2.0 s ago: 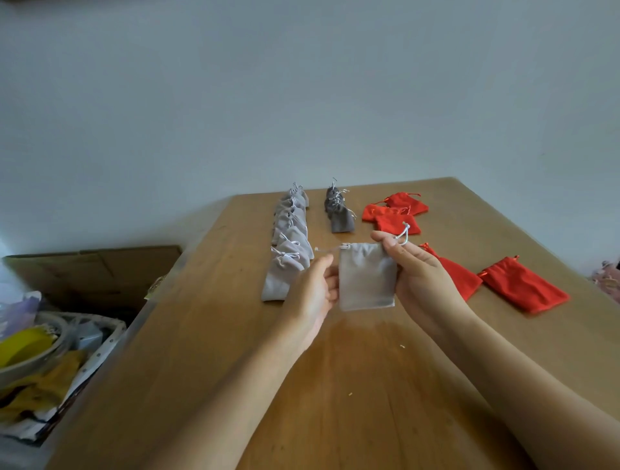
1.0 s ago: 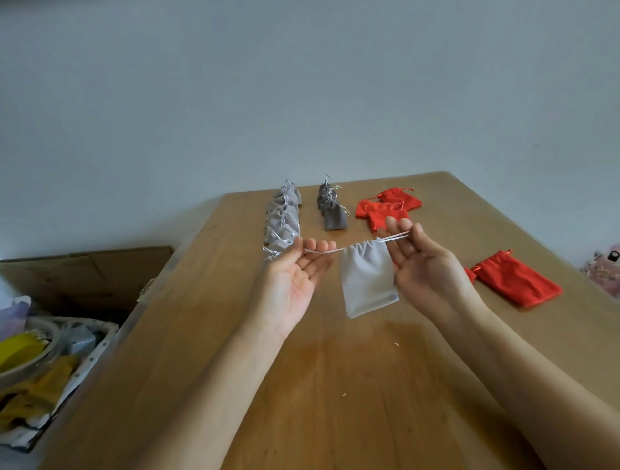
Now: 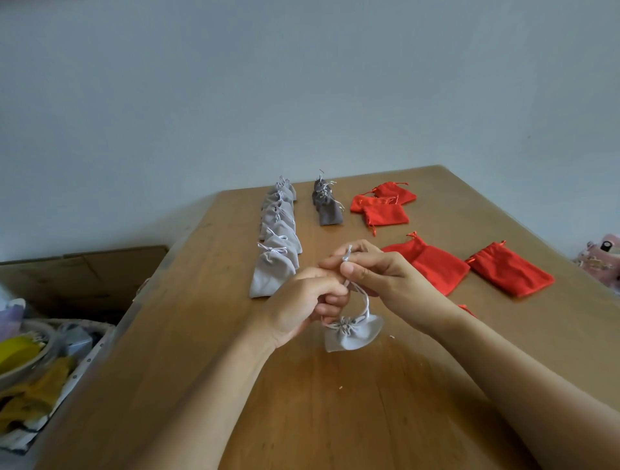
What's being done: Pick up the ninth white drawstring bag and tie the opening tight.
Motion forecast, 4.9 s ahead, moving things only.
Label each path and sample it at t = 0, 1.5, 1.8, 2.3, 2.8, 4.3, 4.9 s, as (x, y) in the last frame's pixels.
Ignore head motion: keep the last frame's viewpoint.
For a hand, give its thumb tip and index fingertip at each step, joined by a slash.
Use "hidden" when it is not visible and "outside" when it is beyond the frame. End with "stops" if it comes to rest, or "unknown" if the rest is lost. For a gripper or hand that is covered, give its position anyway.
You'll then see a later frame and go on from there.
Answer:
white drawstring bag: (353, 333) (346, 307) (353, 306) (341, 314) (360, 284) (356, 323) (381, 326)
left hand: (349, 287)/(335, 296) (335, 267)/(341, 270) (336, 279)/(343, 271) (332, 260)/(319, 266) (344, 262)/(330, 266) (350, 268)/(355, 276) (370, 291)/(368, 307)
right hand: (343, 268)/(321, 263) (337, 286)/(336, 281) (348, 283)/(349, 287) (349, 254)/(335, 280) (384, 223)/(376, 235) (361, 242)/(339, 257) (357, 244)/(340, 257)

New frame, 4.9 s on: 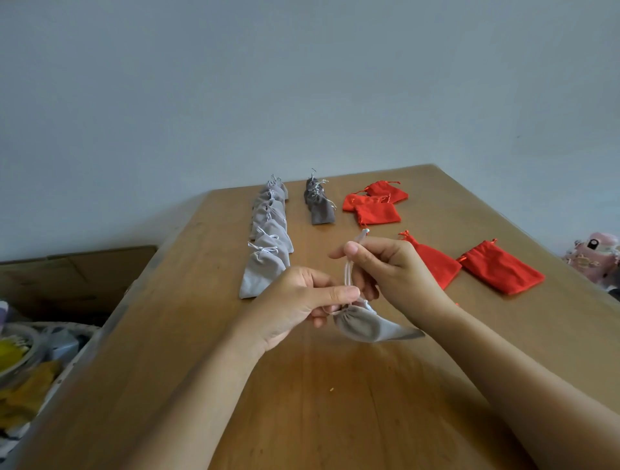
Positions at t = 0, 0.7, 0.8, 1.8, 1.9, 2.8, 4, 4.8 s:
white drawstring bag: (372, 327) (341, 286) (339, 283) (342, 252) (343, 252) (359, 307) (361, 287) (369, 284)
left hand: (361, 290)/(358, 306) (324, 259)/(330, 268) (323, 259)/(328, 265) (326, 270)/(310, 259) (328, 268)/(311, 260) (332, 269)/(321, 281) (350, 292)/(346, 301) (361, 286)/(355, 294)
right hand: (348, 242)/(330, 256) (359, 244)/(358, 248) (363, 242)/(361, 247) (364, 254)/(359, 261) (358, 241)/(355, 261) (344, 269)/(331, 274) (356, 262)/(355, 266) (360, 252)/(360, 254)

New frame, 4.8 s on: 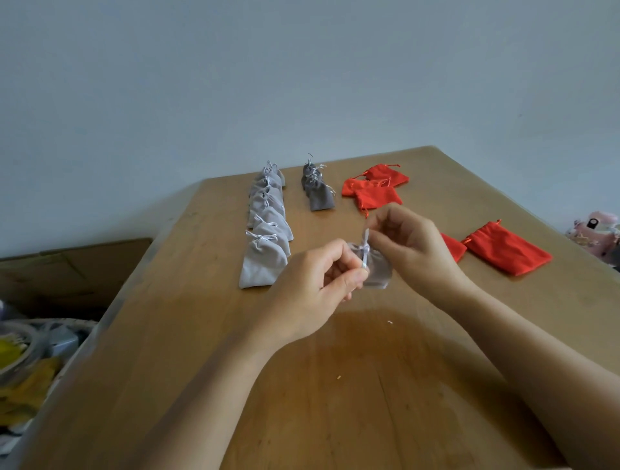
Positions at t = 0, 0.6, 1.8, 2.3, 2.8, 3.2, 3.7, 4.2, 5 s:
white drawstring bag: (375, 268) (368, 255) (371, 298) (365, 310) (370, 301) (367, 288) (343, 245) (353, 249) (375, 263)
left hand: (368, 270)/(362, 279) (361, 267)/(356, 277) (336, 258)/(340, 261) (338, 283)/(341, 292) (340, 270)/(339, 282) (339, 252)/(343, 273) (337, 259)/(335, 258) (340, 267)/(328, 262) (347, 261)/(350, 254)
right hand: (365, 235)/(365, 238) (377, 228)/(361, 223) (349, 254)/(344, 251) (344, 267)/(334, 267) (344, 262)/(327, 252) (340, 267)/(331, 255) (340, 261)/(346, 262) (341, 266)/(331, 254) (358, 279)/(351, 271)

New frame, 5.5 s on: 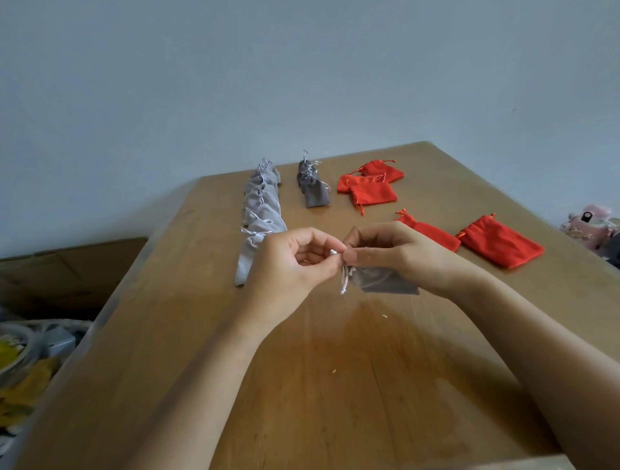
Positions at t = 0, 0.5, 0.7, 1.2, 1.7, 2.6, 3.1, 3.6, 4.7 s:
white drawstring bag: (384, 281) (365, 306) (356, 306) (368, 319) (382, 329) (363, 288) (340, 281) (333, 282) (347, 270)
left hand: (340, 258)/(344, 251) (334, 267)/(342, 263) (340, 252)/(345, 249) (349, 251)/(350, 245) (358, 263)/(349, 257) (352, 260)/(343, 259) (336, 241)/(327, 243) (324, 237)/(328, 248) (327, 232)/(326, 241)
right hand: (343, 253)/(346, 267) (344, 263)/(344, 274) (347, 265)/(343, 267) (355, 258)/(341, 260) (360, 269)/(354, 273) (370, 247)/(368, 248) (360, 254)/(349, 247) (340, 250)/(346, 249) (343, 240)/(350, 243)

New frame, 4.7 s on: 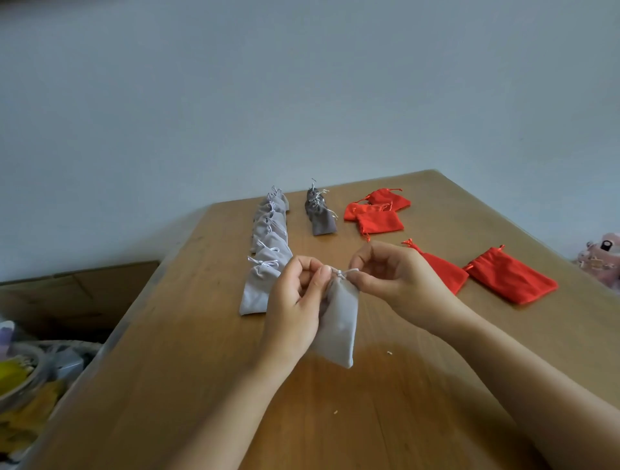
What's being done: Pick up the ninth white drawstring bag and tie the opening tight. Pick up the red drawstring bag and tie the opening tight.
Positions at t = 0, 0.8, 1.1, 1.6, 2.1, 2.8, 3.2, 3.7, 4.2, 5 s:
white drawstring bag: (337, 322) (354, 333) (248, 324) (240, 335) (245, 323) stops
red drawstring bag: (410, 246) (410, 246) (410, 246) (410, 246) (410, 246) (386, 280) (340, 299) (326, 305) (318, 293) (297, 317)
left hand: (330, 266)/(329, 274) (334, 286)/(332, 284) (245, 284)/(251, 280) (250, 279)/(259, 282) (236, 271)/(234, 259) (361, 299)/(350, 279) (332, 276)/(337, 268) (305, 255)/(323, 260) (277, 253)/(293, 258) (283, 252)/(304, 257)
right hand: (346, 274)/(353, 277) (359, 275)/(364, 269) (370, 287)/(366, 278) (372, 293)/(366, 291) (420, 235)/(428, 232) (390, 264)/(395, 251) (365, 289)/(356, 273) (353, 277)/(344, 285) (369, 267)/(363, 276) (356, 279)/(358, 283)

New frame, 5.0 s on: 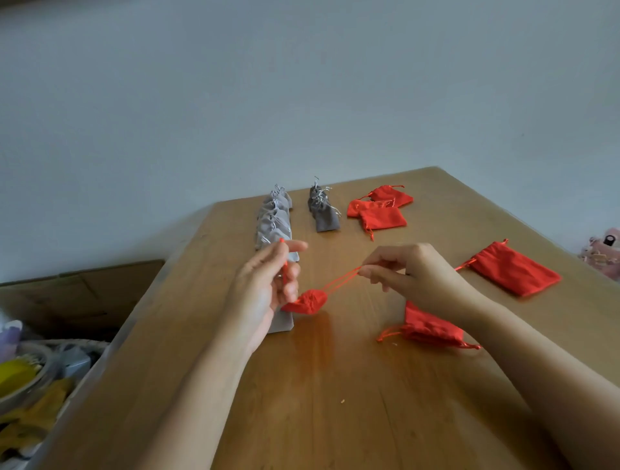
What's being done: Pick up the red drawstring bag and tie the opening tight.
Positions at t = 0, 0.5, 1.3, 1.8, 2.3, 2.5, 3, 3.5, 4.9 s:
red drawstring bag: (306, 302) (338, 344) (337, 329) (330, 321) (331, 320) (327, 310) (360, 311) (376, 254) (404, 346)
left hand: (289, 245)/(310, 250) (343, 313)/(351, 319) (338, 287)/(354, 302) (333, 275)/(340, 282) (331, 290)/(331, 283) (323, 278)/(321, 274) (356, 283)/(349, 285) (376, 297)/(354, 307) (363, 306)/(370, 327)
right hand: (360, 272)/(363, 276) (345, 304)/(338, 296) (344, 285)/(339, 287) (333, 305)/(330, 288) (340, 305)/(342, 304) (333, 290)/(333, 301) (366, 245)/(358, 250) (394, 232)/(388, 241) (344, 274)/(334, 270)

